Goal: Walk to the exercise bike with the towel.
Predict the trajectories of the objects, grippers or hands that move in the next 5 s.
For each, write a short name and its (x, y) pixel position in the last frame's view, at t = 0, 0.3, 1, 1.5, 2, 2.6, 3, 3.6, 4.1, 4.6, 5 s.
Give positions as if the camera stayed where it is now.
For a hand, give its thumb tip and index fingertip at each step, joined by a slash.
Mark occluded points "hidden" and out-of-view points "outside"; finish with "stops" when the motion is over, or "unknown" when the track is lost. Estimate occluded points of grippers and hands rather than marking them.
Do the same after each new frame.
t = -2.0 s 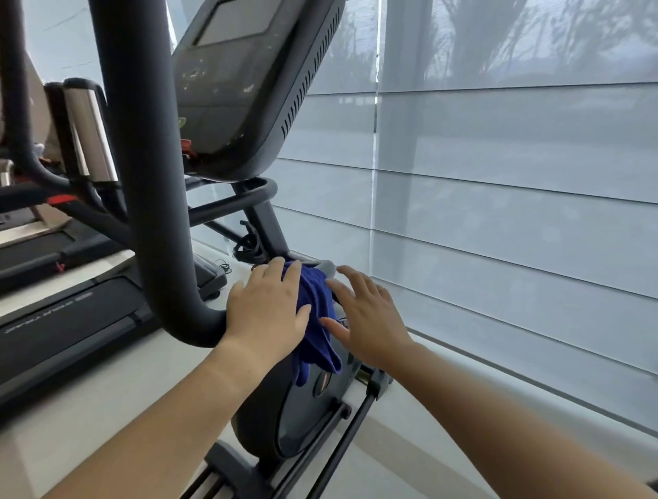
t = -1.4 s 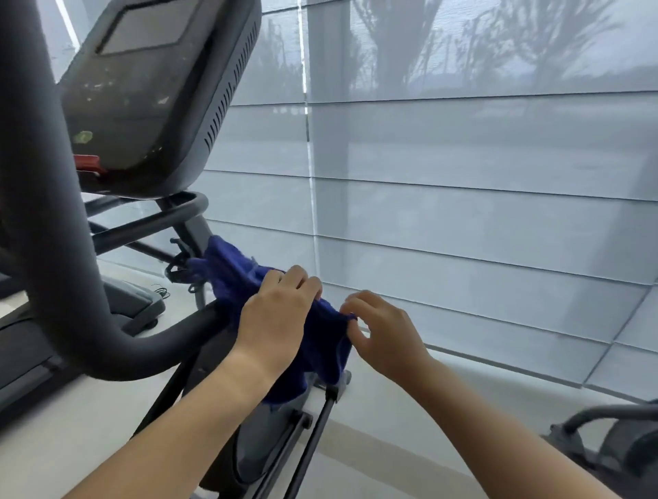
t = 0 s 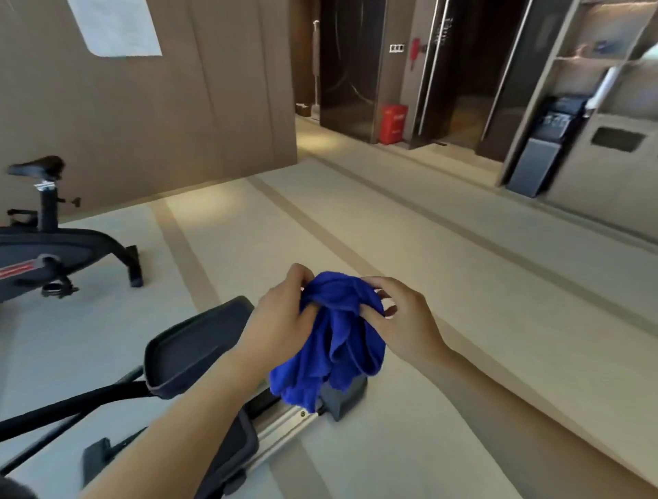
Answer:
blue towel: (333, 337) (421, 292) (472, 228) (409, 165) (366, 132) (294, 118) (248, 106) (187, 100) (120, 98) (55, 99) (2, 98)
left hand: (309, 300)/(314, 287) (402, 268)/(415, 255) (470, 213)/(476, 203) (405, 155)/(412, 150) (361, 123)/(365, 117) (285, 114)/(290, 108) (241, 100)/(245, 95) (180, 96)/(179, 90) (109, 92)/(112, 89) (41, 93)/(44, 89) outside
right hand: (357, 305)/(354, 284) (435, 291)/(439, 261) (483, 219)/(477, 208) (416, 165)/(414, 153) (369, 132)/(364, 125) (296, 112)/(292, 109) (247, 103)/(244, 98) (183, 95)/(180, 94) (118, 94)/(113, 91) (52, 96)/(47, 92) outside

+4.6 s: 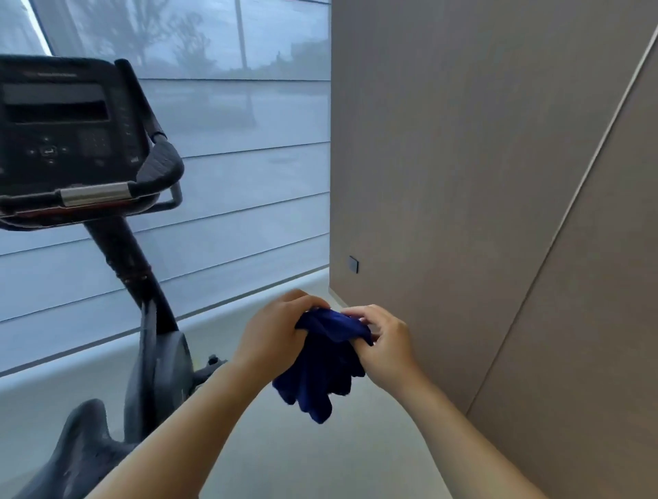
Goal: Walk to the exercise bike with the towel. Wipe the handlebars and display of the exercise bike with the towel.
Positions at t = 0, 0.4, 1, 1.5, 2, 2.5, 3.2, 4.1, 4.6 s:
blue towel: (323, 357) (280, 255) (187, 162) (173, 181) (173, 180) (173, 182) (169, 186) (169, 190) (160, 186)
left hand: (302, 316)/(334, 305) (258, 235)/(277, 223) (165, 140)/(176, 129) (153, 161)/(150, 153) (152, 154)/(144, 142) (155, 149)/(144, 131) (145, 187)/(145, 153) (150, 152)/(139, 132) (151, 167)/(139, 141)
right hand: (347, 330)/(339, 316) (296, 232)/(286, 223) (202, 140)/(193, 130) (159, 148)/(150, 138) (156, 152)/(149, 136) (157, 141)/(149, 138) (163, 163)/(153, 154) (154, 148)/(148, 136) (150, 159)/(148, 142)

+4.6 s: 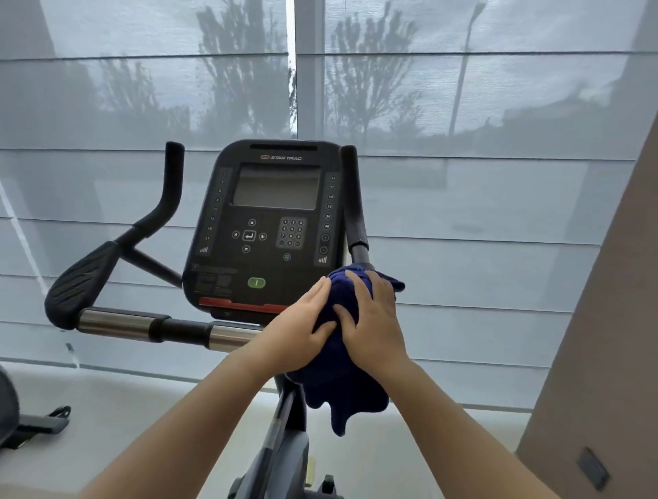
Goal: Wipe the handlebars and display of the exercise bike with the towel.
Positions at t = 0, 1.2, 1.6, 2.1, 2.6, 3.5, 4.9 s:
blue towel: (337, 352) (351, 232) (353, 232) (352, 249) (378, 276) (371, 280) (355, 219)
left hand: (334, 317)/(332, 270) (333, 198)/(341, 160) (331, 176)/(348, 138) (334, 209)/(340, 168) (349, 240)/(362, 224) (364, 273)/(359, 247) (343, 186)/(350, 149)
right hand: (338, 302)/(344, 271) (339, 194)/(357, 156) (349, 204)/(362, 169) (348, 207)/(360, 167) (370, 246)/(362, 237) (367, 281)/(368, 253) (356, 184)/(355, 154)

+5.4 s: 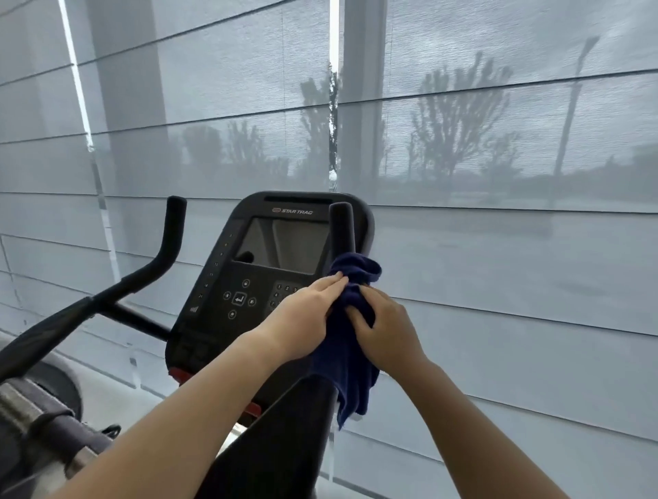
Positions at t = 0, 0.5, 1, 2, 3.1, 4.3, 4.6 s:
blue towel: (344, 334) (322, 336) (313, 376) (345, 283) (315, 346) (278, 467) (288, 456)
left hand: (329, 303)/(349, 271) (272, 405)/(292, 341) (267, 451)/(274, 380) (345, 253)/(344, 210) (292, 347)/(307, 303) (241, 457)/(276, 408) (260, 436)/(294, 406)
right hand: (350, 305)/(343, 289) (294, 338)/(342, 284) (293, 384)/(308, 348) (336, 237)/(347, 208) (300, 328)/(311, 305) (255, 422)/(272, 409) (271, 395)/(279, 395)

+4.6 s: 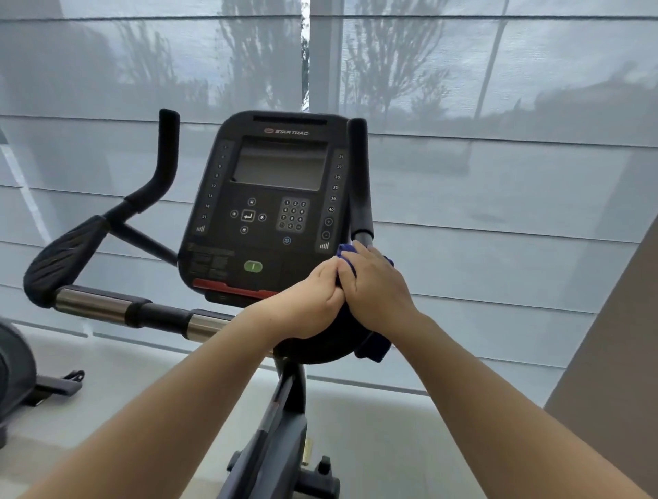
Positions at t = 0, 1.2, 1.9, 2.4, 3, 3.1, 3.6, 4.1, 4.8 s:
blue towel: (358, 296) (349, 314) (324, 342) (296, 348) (230, 341) (234, 344) (266, 351) (256, 352) (218, 357)
left hand: (341, 284)/(356, 267) (341, 336)/(330, 291) (267, 352)/(283, 324) (244, 356)/(250, 306) (179, 333)/(191, 295) (197, 339)/(208, 301) (229, 358)/(236, 310) (194, 347)/(201, 304) (176, 332)/(188, 294)
right hand: (343, 259)/(336, 266) (344, 307)/(333, 297) (292, 341)/(294, 313) (267, 377)/(269, 327) (184, 342)/(187, 306) (194, 360)/(201, 309) (257, 357)/(255, 317) (220, 359)/(219, 313) (194, 338)/(198, 309)

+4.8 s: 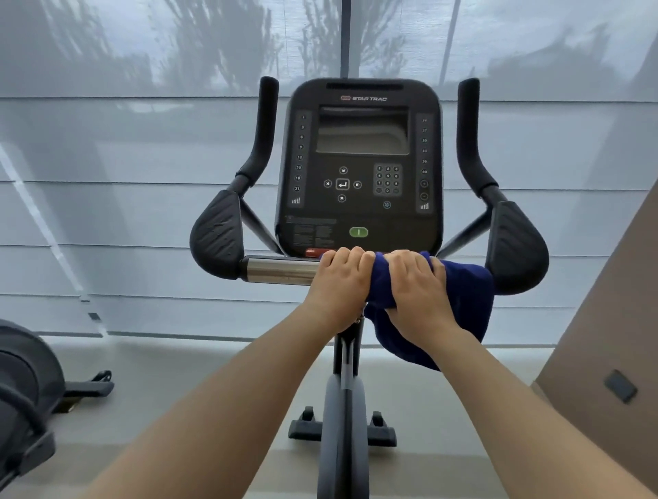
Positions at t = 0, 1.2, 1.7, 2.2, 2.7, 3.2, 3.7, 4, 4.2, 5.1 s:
blue towel: (422, 301) (260, 276) (253, 281) (261, 281) (261, 290) (278, 288) (284, 287) (263, 273) (216, 248) (189, 252)
left hand: (365, 287)/(372, 251) (239, 243)/(270, 231) (244, 251)/(268, 241) (246, 251)/(270, 241) (247, 269)/(269, 237) (272, 276)/(292, 236) (279, 279)/(299, 243) (245, 263)/(269, 248) (216, 216)/(240, 180) (184, 206)/(199, 202)
right hand: (387, 290)/(385, 263) (252, 240)/(272, 231) (262, 231)/(271, 239) (271, 240)/(283, 241) (270, 295)/(275, 244) (280, 285)/(294, 246) (281, 289)/(295, 246) (267, 269)/(264, 242) (210, 226)/(237, 182) (188, 198)/(213, 185)

